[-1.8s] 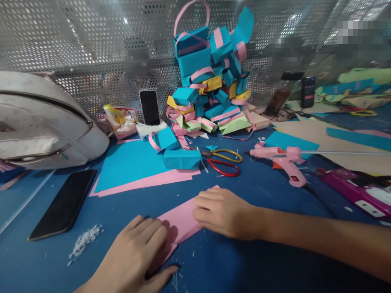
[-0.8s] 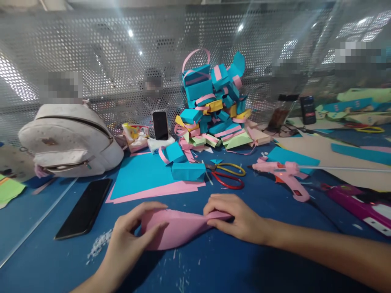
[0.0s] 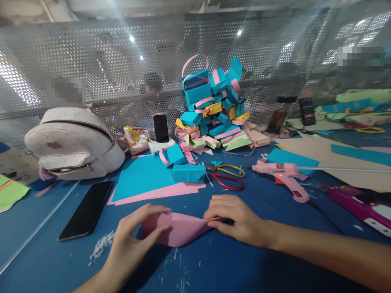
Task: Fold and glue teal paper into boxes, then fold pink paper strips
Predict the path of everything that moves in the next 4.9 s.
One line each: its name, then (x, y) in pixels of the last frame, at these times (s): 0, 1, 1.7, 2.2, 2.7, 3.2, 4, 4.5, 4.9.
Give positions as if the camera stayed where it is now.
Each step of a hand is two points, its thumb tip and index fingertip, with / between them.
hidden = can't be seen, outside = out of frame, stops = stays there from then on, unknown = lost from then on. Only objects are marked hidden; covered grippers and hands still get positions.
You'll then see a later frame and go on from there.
pink paper strip: (182, 229) (185, 220) (182, 218) (185, 232) (194, 257) (185, 226) (183, 225) (184, 225) (181, 222)
left hand: (166, 222)/(169, 213) (167, 212)/(166, 200) (157, 196)/(153, 185) (163, 188)/(164, 184) (203, 227)/(195, 219) (165, 226)/(162, 229) (160, 231)/(166, 230) unknown
right hand: (209, 223)/(206, 224) (210, 214)/(205, 212) (211, 209)/(200, 207) (217, 228)/(209, 234) (214, 212)/(216, 202) (223, 207)/(220, 202) (218, 210)/(216, 214) (204, 225)/(210, 228) (204, 221)/(212, 222)

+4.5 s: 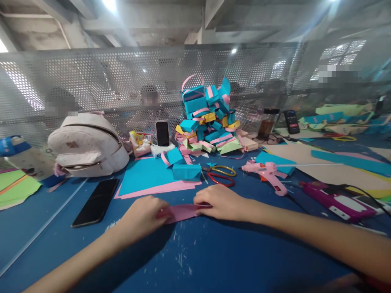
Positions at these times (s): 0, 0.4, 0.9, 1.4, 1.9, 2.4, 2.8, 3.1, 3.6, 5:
pink paper strip: (182, 212) (180, 210) (181, 210) (188, 222) (185, 225) (187, 223) (189, 221) (185, 219) stops
right hand: (199, 212)/(204, 214) (199, 209)/(206, 209) (202, 201)/(200, 195) (210, 207)/(215, 208) (200, 209)/(189, 208) (204, 212)/(187, 207) (202, 210)/(187, 207) (202, 211)/(187, 204) (198, 210)/(186, 204) (200, 212)/(186, 209)

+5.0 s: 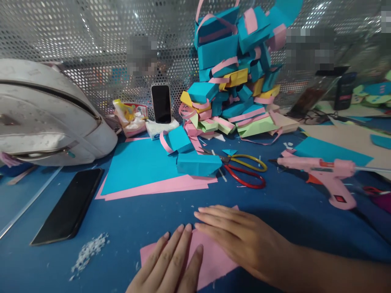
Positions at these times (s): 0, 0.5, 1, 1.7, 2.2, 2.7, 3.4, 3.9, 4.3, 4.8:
pink paper strip: (195, 244) (205, 260) (199, 262) (198, 263) (197, 263) (195, 260) (194, 261) outside outside (200, 233)
left hand: (192, 285)/(203, 250) outside/(203, 245) (171, 242)/(187, 236) (179, 247)/(193, 234) (175, 254)/(199, 236) (163, 258)/(180, 239) (153, 258)/(166, 247) (199, 241)/(209, 258) (227, 251)/(228, 250) (192, 251)/(181, 255)
right hand: (220, 239)/(196, 227) (224, 240)/(208, 235) (219, 230)/(199, 223) (213, 237)/(202, 233) (214, 229)/(201, 233) (214, 231)/(202, 233) (214, 231)/(204, 230) outside (244, 265)/(248, 266) (218, 254)/(225, 246)

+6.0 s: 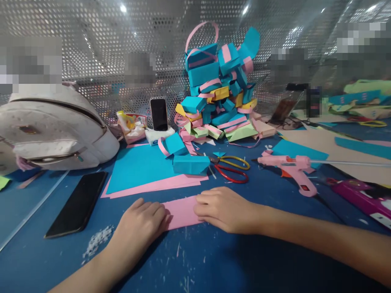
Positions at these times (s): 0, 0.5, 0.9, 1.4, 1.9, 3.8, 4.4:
pink paper strip: (182, 212) (180, 212) (183, 214) (182, 214) (184, 211) (190, 210) (186, 211)
left hand: (167, 213)/(160, 222) (171, 223)/(163, 225) (173, 223)/(172, 230) (165, 219)/(162, 227) (177, 236)/(191, 224) (178, 269)/(190, 243) (169, 226)/(171, 232)
right hand: (199, 217)/(206, 218) (202, 216)/(205, 216) (193, 217)/(198, 218) (192, 219)/(197, 218) (193, 219)/(196, 215) (232, 211)/(217, 208) (200, 209)/(204, 209)

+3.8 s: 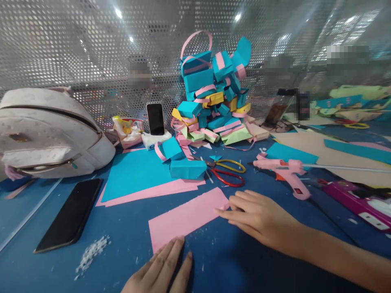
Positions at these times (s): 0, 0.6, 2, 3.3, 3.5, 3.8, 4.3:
pink paper strip: (188, 217) (185, 218) (191, 214) (192, 208) (191, 208) (190, 212) (183, 220)
left hand: (177, 280)/(189, 251) (167, 234)/(170, 241) (162, 238)/(188, 228) (189, 228)/(197, 222) (187, 230)/(201, 222) (178, 235)/(193, 230) (137, 261)/(165, 252)
right hand: (231, 217)/(216, 213) (199, 215)/(203, 215) (234, 211)/(219, 208) (200, 216)/(201, 213) stops

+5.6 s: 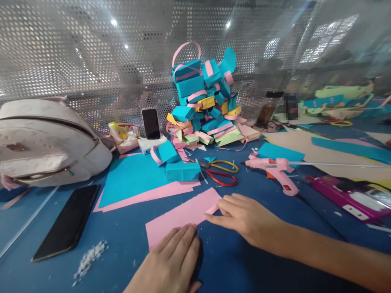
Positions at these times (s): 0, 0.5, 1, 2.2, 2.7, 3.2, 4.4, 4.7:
pink paper strip: (184, 216) (184, 215) (185, 217) (180, 221) (183, 222) (186, 219) (194, 210) (194, 210)
left hand: (203, 276)/(201, 240) (202, 272)/(201, 240) (166, 271)/(187, 248) outside/(149, 275) (126, 292)/(149, 271) (127, 283)/(155, 265) (184, 227)/(207, 218) (183, 227)/(206, 218)
right hand: (225, 216)/(204, 215) (244, 205)/(219, 207) (247, 212)/(224, 209) (183, 258)/(159, 255) (221, 229)/(195, 230) (239, 213)/(219, 211) (221, 211)/(211, 218) (243, 204)/(226, 209)

